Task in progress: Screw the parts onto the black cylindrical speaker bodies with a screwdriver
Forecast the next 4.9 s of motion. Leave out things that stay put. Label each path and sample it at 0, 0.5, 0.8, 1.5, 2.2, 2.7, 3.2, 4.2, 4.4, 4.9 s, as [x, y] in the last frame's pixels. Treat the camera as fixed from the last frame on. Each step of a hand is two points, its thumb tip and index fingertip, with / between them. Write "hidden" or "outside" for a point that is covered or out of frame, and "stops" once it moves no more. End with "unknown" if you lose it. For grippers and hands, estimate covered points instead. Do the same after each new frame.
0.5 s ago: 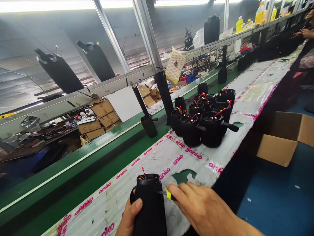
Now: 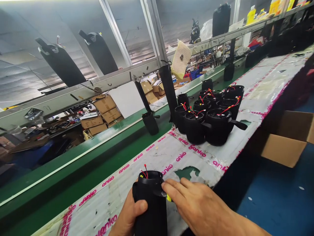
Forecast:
yellow and black utility knife: [168, 197] [169, 196] [169, 196] [176, 193] [174, 193] [171, 188] [170, 193] [176, 195] [175, 196] [178, 196]
black cylindrical speaker body: [151, 205] [149, 206] [148, 206] [154, 205] [159, 195] [158, 195] [157, 194] [162, 197] [162, 197] [164, 196]
left hand: [145, 199]/[150, 177] [146, 201]/[150, 180] [147, 202]/[150, 177] [158, 192]/[159, 187] [161, 203]/[152, 174] [158, 204]/[148, 176] [157, 202]/[148, 176] [162, 203]/[152, 173] [164, 200]/[152, 172] [166, 196]/[153, 170]
right hand: [183, 201]/[163, 187] [183, 199]/[166, 194] [181, 197]/[167, 197] [184, 198]/[177, 196] [179, 198]/[178, 198] [179, 192]/[175, 189] [177, 200]/[172, 192] [176, 198]/[177, 199] [177, 200]/[178, 202] [181, 199]/[182, 204]

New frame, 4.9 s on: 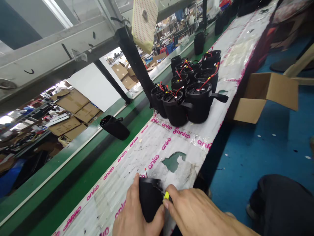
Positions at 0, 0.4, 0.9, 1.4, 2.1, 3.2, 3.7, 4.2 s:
yellow and black utility knife: [166, 195] [169, 197] [157, 197] [154, 199] [151, 195] hidden hidden hidden
black cylindrical speaker body: [151, 202] [132, 206] [136, 210] [137, 212] [136, 207] [54, 235] stops
black cylindrical speaker body: [115, 128] [115, 128] [115, 128] [115, 128] [115, 128] [115, 128] [96, 143] [139, 218]
left hand: [154, 199]/[136, 173] [131, 203]/[120, 183] [141, 207]/[131, 182] [140, 207]/[132, 183] [140, 208]/[132, 183] [72, 221]/outside [98, 138]/[92, 137] [144, 205]/[133, 184]
right hand: [170, 198]/[172, 202] [172, 202]/[172, 205] [158, 202]/[161, 205] [156, 203]/[157, 202] [155, 202]/[154, 201] unknown

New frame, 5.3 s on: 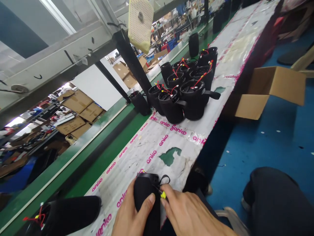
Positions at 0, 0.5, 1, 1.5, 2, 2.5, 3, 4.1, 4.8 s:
yellow and black utility knife: [163, 195] [164, 197] [160, 192] [166, 193] [165, 191] [166, 190] [160, 186] [162, 190] [160, 190]
black cylindrical speaker body: [147, 200] [148, 198] [146, 197] [143, 200] [149, 193] [152, 194] [151, 192] [154, 194] [154, 194]
left hand: [149, 191]/[139, 178] [150, 195]/[135, 177] [149, 194]/[134, 178] [145, 197]/[129, 177] [147, 201]/[136, 177] [149, 204]/[137, 177] [149, 201]/[137, 177] [149, 202]/[136, 179] [150, 199]/[136, 179]
right hand: [166, 200]/[161, 193] [170, 200]/[165, 195] [168, 200]/[162, 193] [167, 195]/[162, 187] [166, 195]/[163, 190] [172, 193]/[164, 187] [171, 190]/[162, 188] [161, 193]/[162, 191] [170, 191]/[162, 183]

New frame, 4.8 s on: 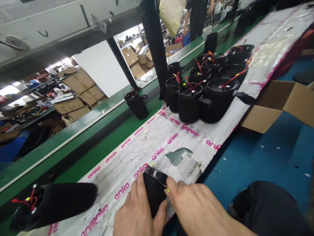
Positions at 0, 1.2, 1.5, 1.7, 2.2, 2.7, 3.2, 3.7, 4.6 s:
yellow and black utility knife: [167, 190] [198, 184] [197, 187] [189, 187] [172, 186] [172, 187] [192, 184] [176, 186] [177, 187]
black cylindrical speaker body: [155, 191] [148, 203] [147, 187] [155, 189] [157, 192] [159, 193] [157, 190] [160, 193] [162, 192]
left hand: [155, 197]/[140, 174] [150, 202]/[137, 176] [149, 201]/[136, 171] [154, 199]/[142, 172] [157, 208]/[145, 170] [156, 207]/[145, 171] [157, 203]/[144, 169] [159, 198]/[147, 172] [163, 204]/[148, 167]
right hand: [178, 193]/[170, 183] [193, 186]/[187, 182] [196, 192]/[188, 182] [190, 193]/[182, 184] [175, 192]/[170, 182] [175, 189]/[172, 183] [184, 187]/[180, 187] [175, 190]/[177, 190] [187, 191]/[179, 183]

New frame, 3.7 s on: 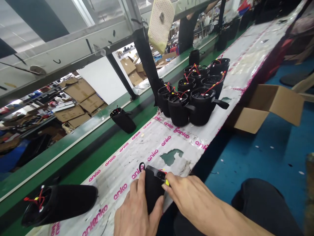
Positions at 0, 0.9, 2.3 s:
right hand: [166, 185]/[168, 185] [177, 186]/[170, 180] [168, 182]/[170, 178]

